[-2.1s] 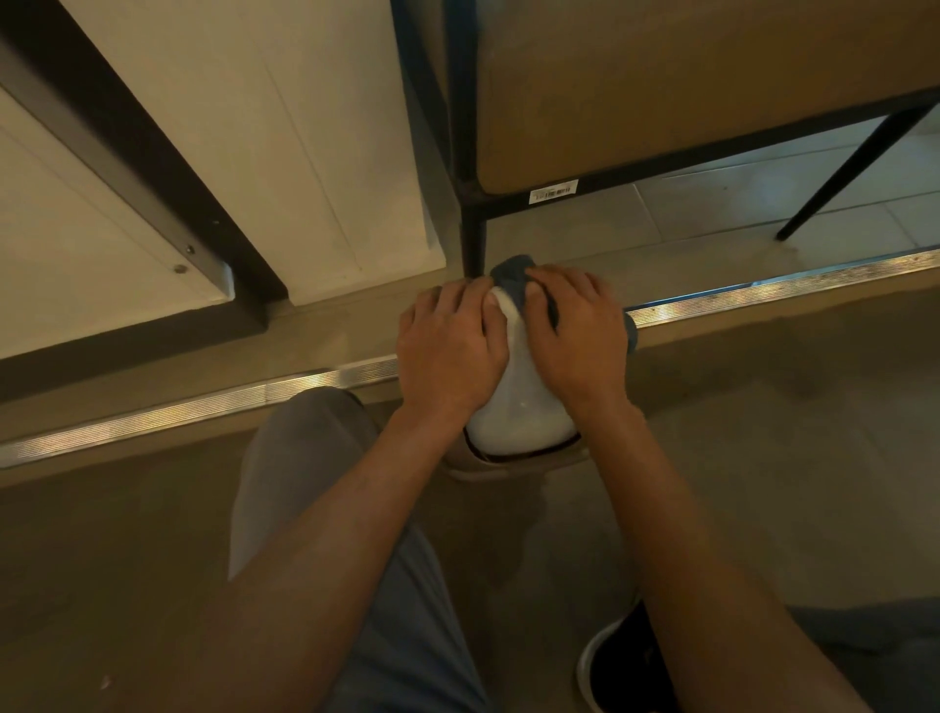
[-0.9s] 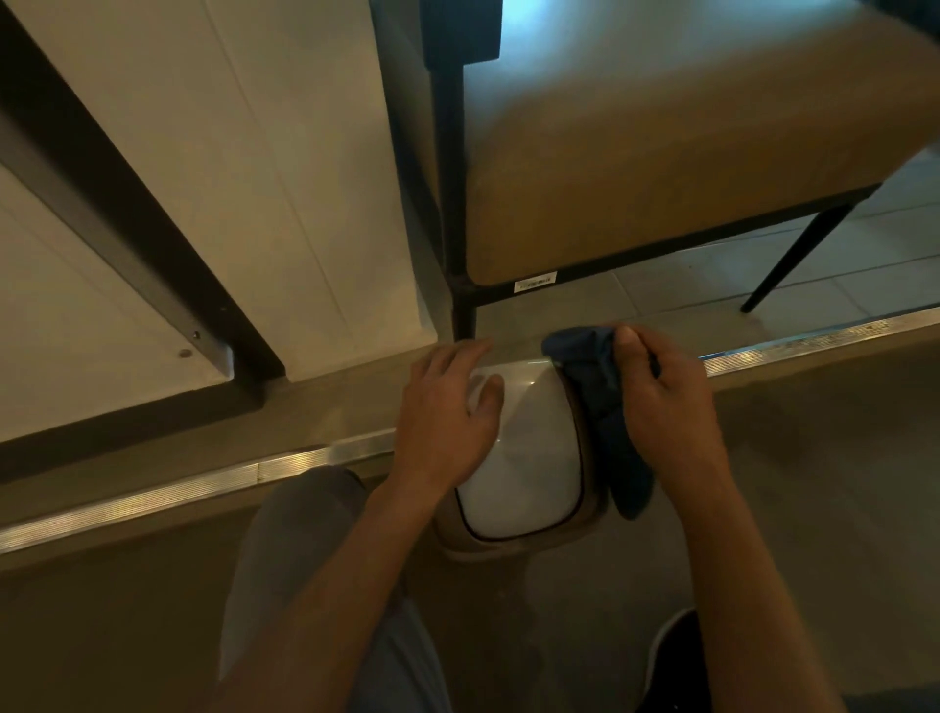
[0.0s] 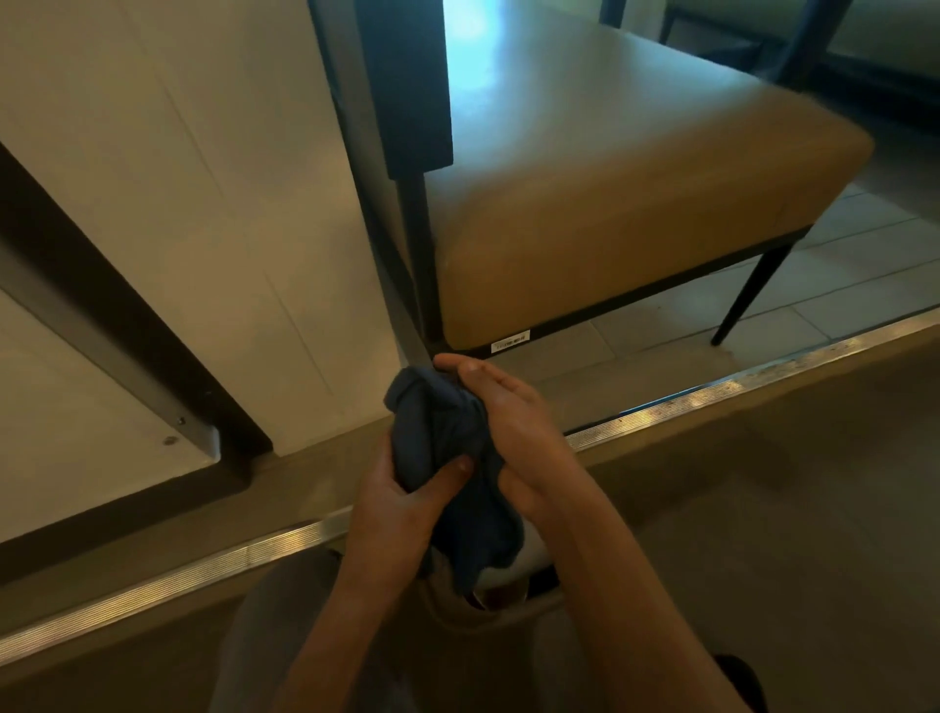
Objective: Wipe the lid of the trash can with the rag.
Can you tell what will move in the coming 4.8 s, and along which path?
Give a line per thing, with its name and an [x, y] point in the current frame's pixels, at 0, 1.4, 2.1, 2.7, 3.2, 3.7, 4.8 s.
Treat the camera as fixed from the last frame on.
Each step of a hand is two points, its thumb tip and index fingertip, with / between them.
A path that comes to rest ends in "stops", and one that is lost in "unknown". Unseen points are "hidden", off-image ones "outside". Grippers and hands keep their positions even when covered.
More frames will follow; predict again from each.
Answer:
blue rag: [452, 463] [477, 442] [460, 418] [468, 417] [459, 421] [463, 419] [479, 414]
left hand: [469, 458]/[438, 417] [464, 456]/[467, 434] [449, 420]/[454, 447] [459, 417]/[462, 424] [462, 431]/[458, 420] [470, 432]/[461, 420] [488, 418]/[480, 418]
right hand: [463, 367]/[436, 367] [528, 416]/[513, 417] stops

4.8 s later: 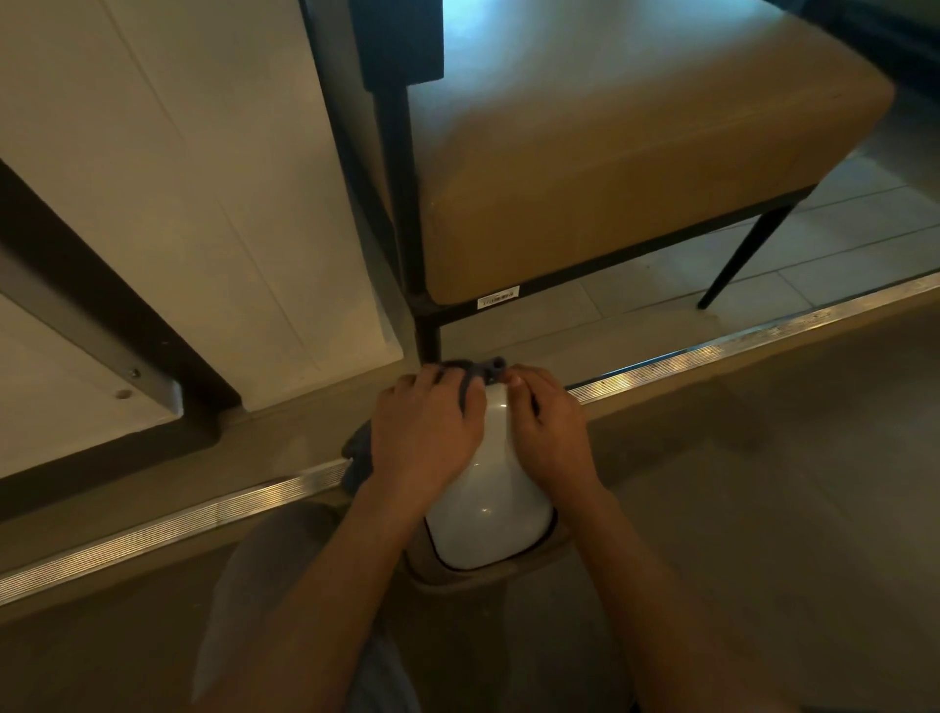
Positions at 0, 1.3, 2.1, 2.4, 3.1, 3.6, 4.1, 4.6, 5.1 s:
blue rag: [464, 375] [412, 387] [398, 518] [408, 562] [423, 566] [370, 554] [371, 479] [419, 396] [430, 390]
left hand: [473, 379]/[464, 379] [415, 396]/[405, 385] [428, 535]/[378, 534] [443, 571]/[389, 588] [456, 571]/[405, 586] [360, 557]/[372, 539] [376, 494]/[372, 462] [406, 391]/[407, 391] [414, 378]/[412, 390]
right hand: [519, 382]/[501, 379] [517, 389]/[496, 380] [465, 396]/[452, 392] [464, 398]/[455, 398] [458, 404]/[450, 405] [457, 406]/[453, 406] [455, 402]/[453, 401] [470, 392]/[453, 398] [475, 390]/[468, 398]

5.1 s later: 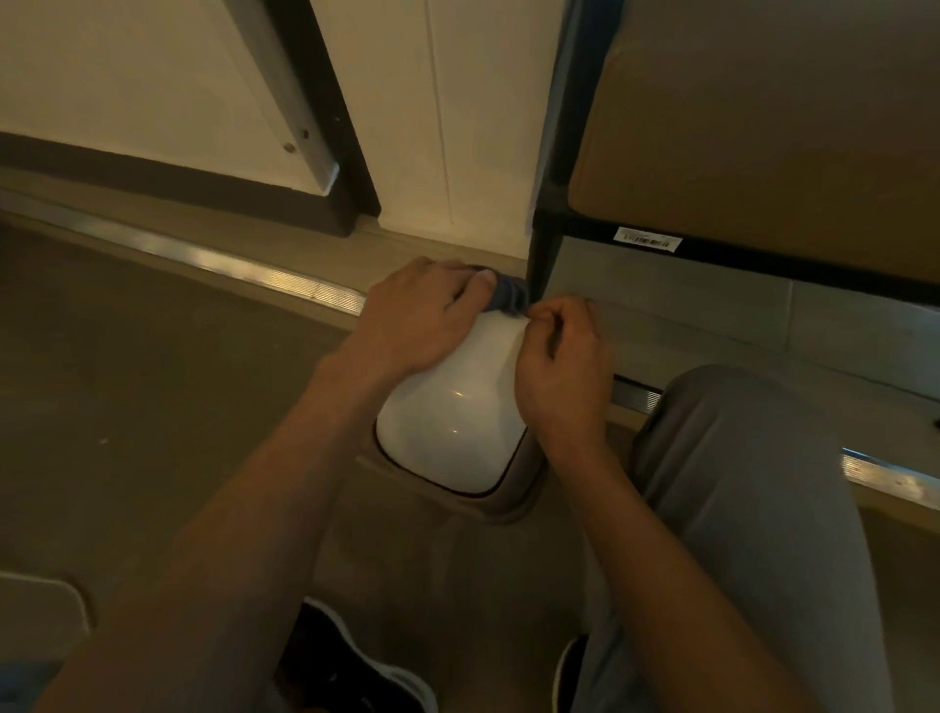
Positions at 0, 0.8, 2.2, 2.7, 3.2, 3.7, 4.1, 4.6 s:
blue rag: [502, 291] [541, 307] [561, 350] [550, 353] [452, 158] [419, 249] [590, 463] [679, 504]
left hand: [488, 267]/[490, 283] [531, 282]/[517, 308] [544, 344]/[568, 324] [577, 330]/[608, 294] [449, 20]/outside [443, 136]/[474, 78] [597, 448]/[639, 397] [500, 304]/[520, 289]
right hand: [545, 321]/[534, 324] [569, 380]/[570, 364] [566, 423]/[559, 399] [608, 434]/[604, 375] [508, 374]/[524, 328] [514, 366]/[520, 321] [617, 439]/[597, 400] [790, 486]/[794, 449]

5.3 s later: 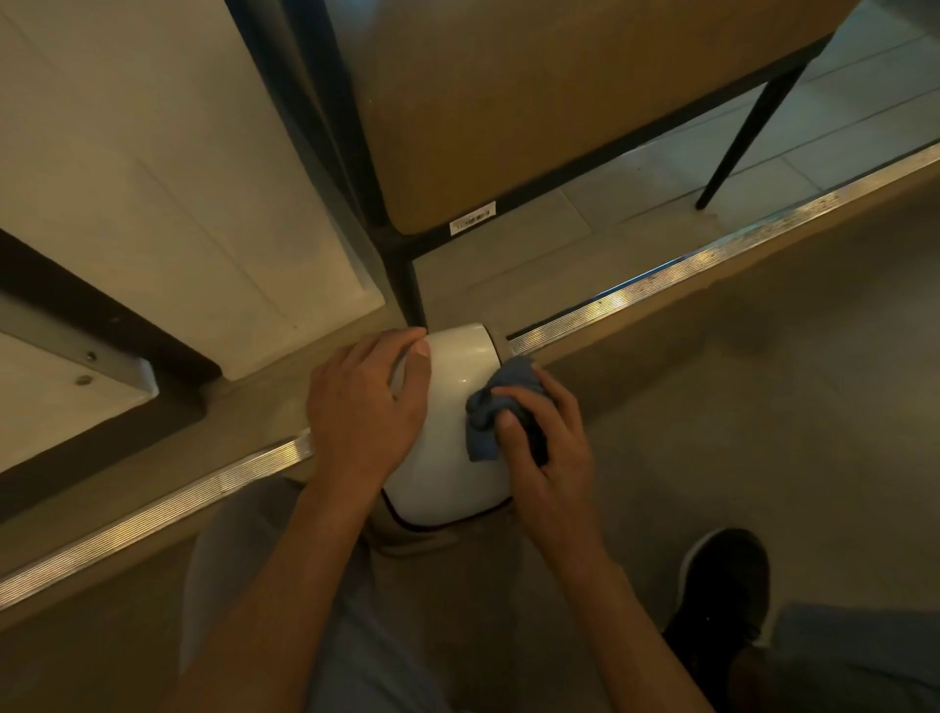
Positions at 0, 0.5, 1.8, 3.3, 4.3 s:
blue rag: [502, 406] [509, 390] [501, 331] [540, 459] [549, 390]
right hand: [503, 416]/[500, 387] [509, 400]/[527, 354] [516, 324]/[490, 338] [549, 466]/[552, 426] [549, 383]/[522, 406]

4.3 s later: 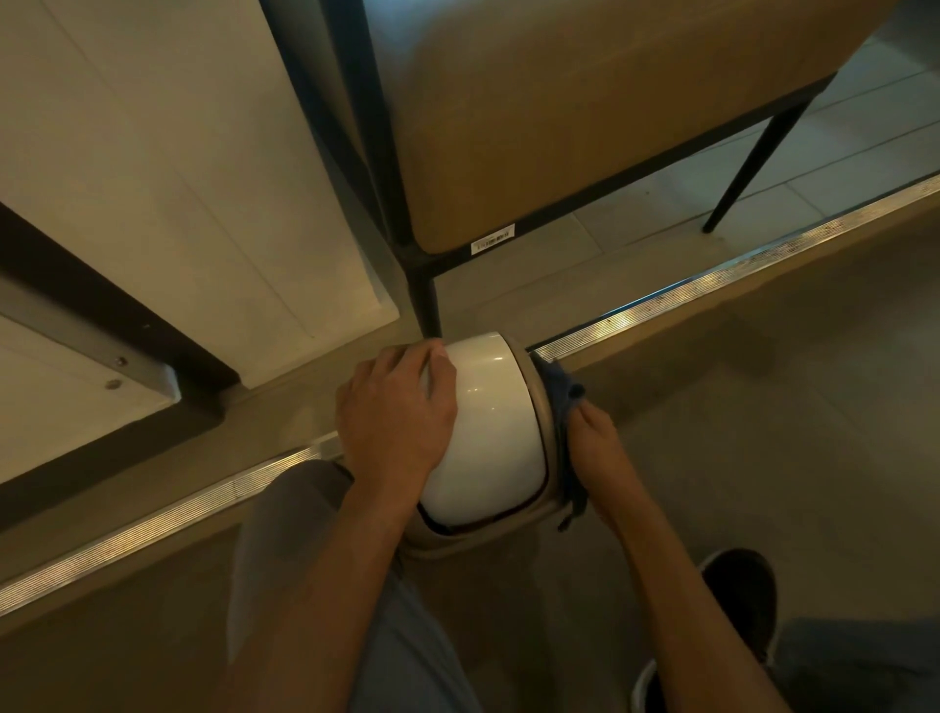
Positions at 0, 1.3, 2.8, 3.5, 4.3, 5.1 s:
blue rag: [561, 404] [490, 348] [523, 404] [496, 355] [529, 398] [527, 394]
right hand: [561, 398]/[534, 420] [479, 352]/[507, 319] [529, 413]/[545, 375] [504, 338]/[502, 331] [530, 415]/[546, 378] [527, 407]/[547, 365]

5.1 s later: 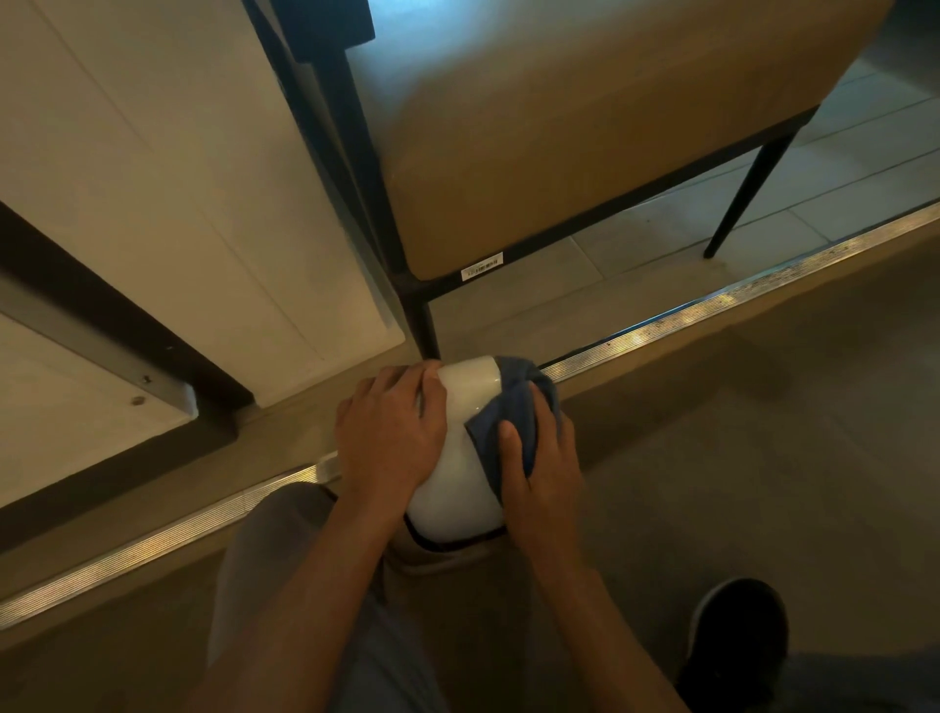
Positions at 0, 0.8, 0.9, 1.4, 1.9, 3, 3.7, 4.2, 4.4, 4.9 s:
blue rag: [510, 412] [527, 429] [523, 424] [470, 353] [511, 342] [362, 345] [469, 346] [467, 345] stops
left hand: [427, 373]/[431, 367] [428, 370]/[430, 365] [430, 373]/[431, 364] [428, 375]/[429, 368] [447, 356]/[441, 313] [370, 355]/[344, 311] [446, 348]/[468, 329] [451, 343]/[466, 327] [437, 362]/[457, 342] [450, 364]/[463, 357]
right hand: [507, 424]/[531, 384] [527, 435]/[541, 407] [530, 419]/[538, 402] [477, 328]/[475, 340] [513, 284]/[490, 305] [484, 364]/[475, 347] [481, 386]/[479, 368] [478, 388]/[478, 378] stops

